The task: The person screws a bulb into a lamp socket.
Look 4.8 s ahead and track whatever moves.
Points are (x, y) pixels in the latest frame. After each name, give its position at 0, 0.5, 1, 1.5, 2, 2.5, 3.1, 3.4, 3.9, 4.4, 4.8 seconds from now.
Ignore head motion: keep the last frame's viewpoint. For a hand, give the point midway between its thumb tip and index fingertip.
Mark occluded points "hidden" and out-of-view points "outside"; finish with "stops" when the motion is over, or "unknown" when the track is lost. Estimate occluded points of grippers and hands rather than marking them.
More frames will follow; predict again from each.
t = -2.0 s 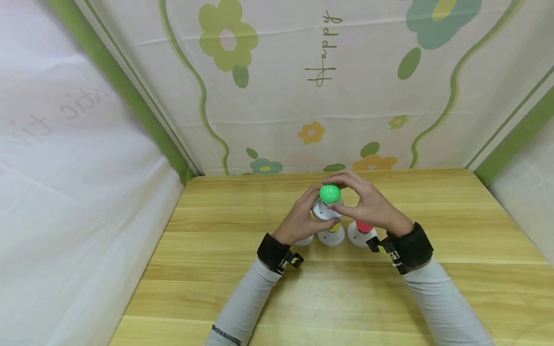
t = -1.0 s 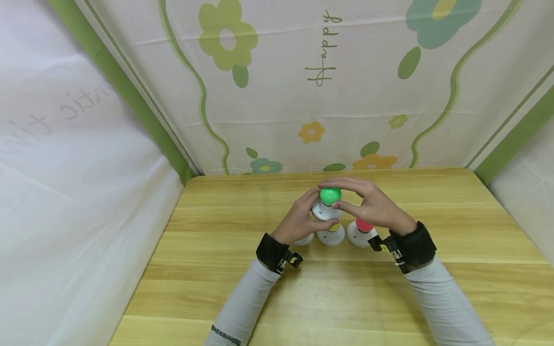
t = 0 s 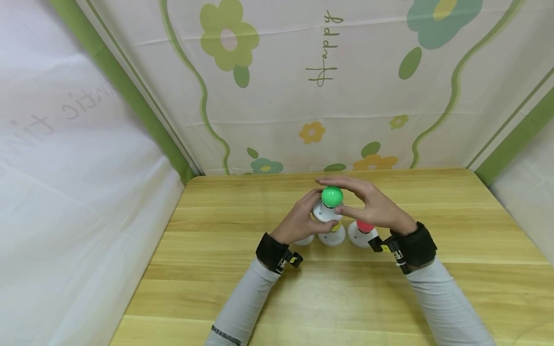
green light bulb: (332, 197) (331, 196) (328, 193) (329, 193) (325, 195) (323, 197) (312, 198) (302, 199) (287, 199) (275, 203) (270, 209)
white round lamp socket: (327, 212) (326, 212) (324, 209) (324, 208) (323, 213) (321, 215) (312, 216) (304, 216) (290, 215) (280, 217) (276, 222)
left hand: (337, 210) (338, 208) (337, 204) (331, 202) (325, 198) (324, 199) (313, 201) (304, 202) (289, 202) (278, 205) (272, 211)
right hand: (329, 198) (331, 199) (327, 196) (327, 198) (328, 199) (330, 199) (332, 202) (337, 205) (348, 207) (354, 209) (357, 209)

